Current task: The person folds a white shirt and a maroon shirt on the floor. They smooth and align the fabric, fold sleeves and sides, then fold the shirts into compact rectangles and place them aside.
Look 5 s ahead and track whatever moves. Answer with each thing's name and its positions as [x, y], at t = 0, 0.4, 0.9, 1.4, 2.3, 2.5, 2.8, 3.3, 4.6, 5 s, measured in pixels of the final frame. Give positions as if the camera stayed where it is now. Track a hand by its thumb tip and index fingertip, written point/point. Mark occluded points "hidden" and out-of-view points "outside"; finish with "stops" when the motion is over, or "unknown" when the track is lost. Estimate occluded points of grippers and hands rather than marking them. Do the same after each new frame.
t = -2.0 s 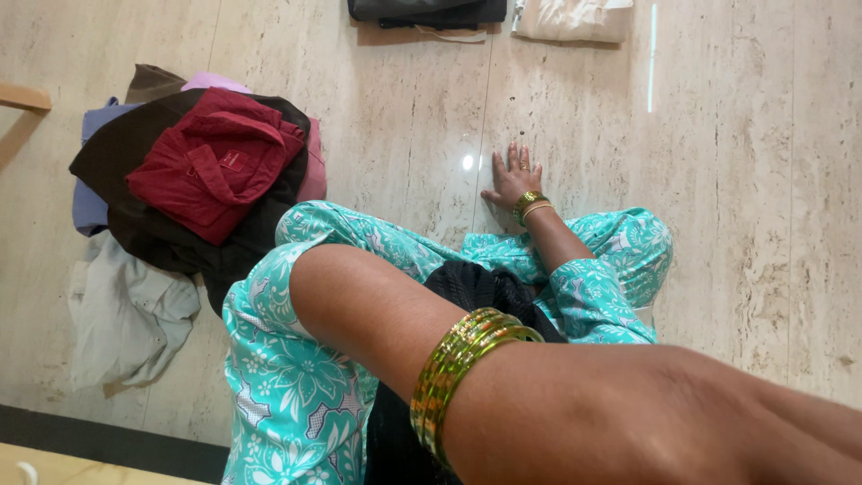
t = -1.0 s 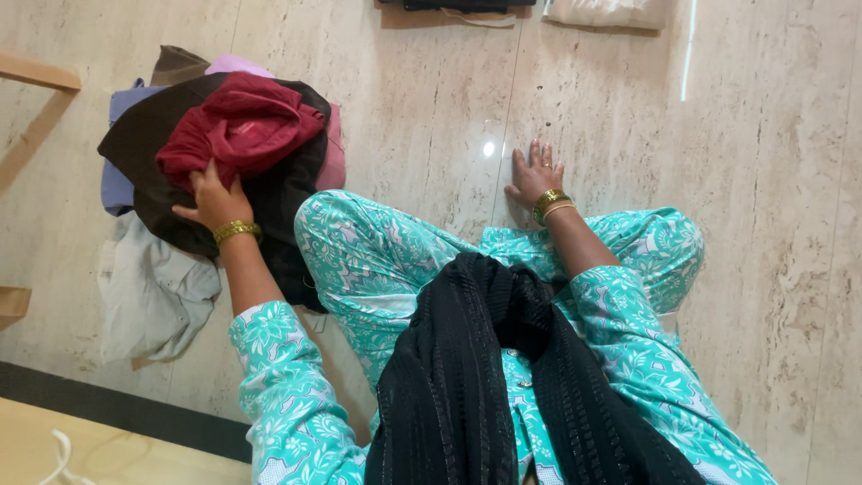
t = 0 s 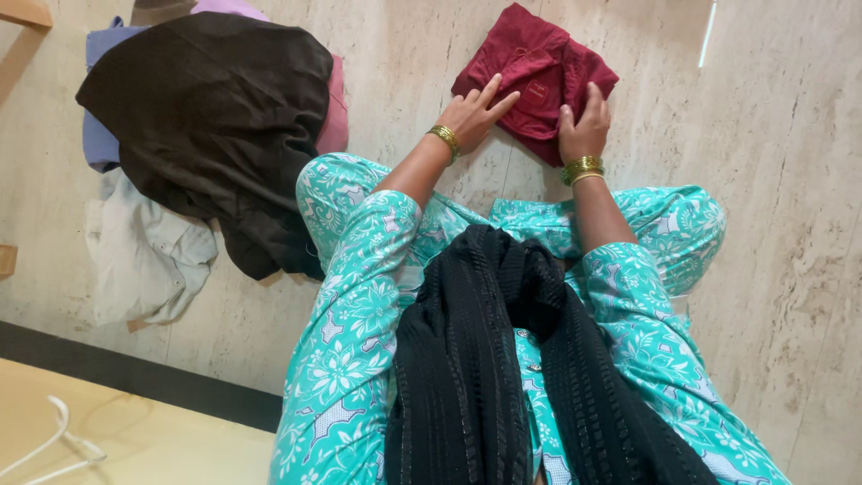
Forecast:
maroon shirt: [535, 84] [528, 99] [512, 95] [513, 86] [513, 86] [513, 86] [513, 86] [513, 86] [505, 88] [506, 75]
left hand: [483, 122]/[511, 93] [469, 120]/[487, 88] [462, 128]/[456, 80] [469, 116]/[464, 92] [482, 209]/[486, 207] [491, 205]/[496, 203] [509, 188]/[516, 186] [500, 336]/[538, 305] [495, 165]/[502, 134] [498, 179]/[510, 132]
right hand: [567, 107]/[595, 83] [523, 148]/[537, 127] [503, 181]/[512, 177] [502, 201]/[508, 193] [511, 205]/[521, 200] [515, 202]/[524, 204] [515, 184]/[519, 182] [510, 168]/[512, 166] [509, 161]/[511, 158] [539, 137]/[571, 111]

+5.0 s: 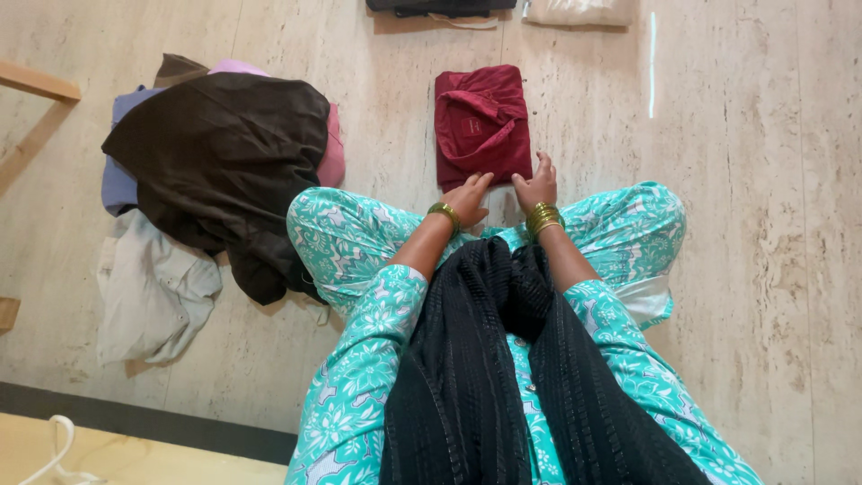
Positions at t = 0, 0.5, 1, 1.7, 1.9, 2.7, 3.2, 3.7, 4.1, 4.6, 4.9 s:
maroon shirt: [482, 127] [486, 131] [476, 137] [480, 145] [480, 143] [480, 144] [485, 145] [467, 166] [475, 163] [477, 166] [489, 163]
left hand: [485, 214]/[491, 173] [486, 208]/[491, 176] [485, 202]/[482, 155] [482, 202]/[478, 151] [484, 202]/[481, 151] [486, 186]/[482, 180] [489, 183]/[476, 178] [429, 152]/[414, 128] [479, 169]/[475, 158] [482, 176]/[474, 174] [493, 188]/[496, 167]
right hand: [516, 176]/[540, 153] [506, 183]/[528, 154] [487, 201]/[493, 185] [512, 178]/[510, 176] [503, 184]/[505, 177] [503, 184]/[505, 176] [511, 176]/[529, 156] [513, 173]/[518, 165] [500, 188]/[512, 188] [482, 196]/[503, 198] [517, 166]/[543, 140]

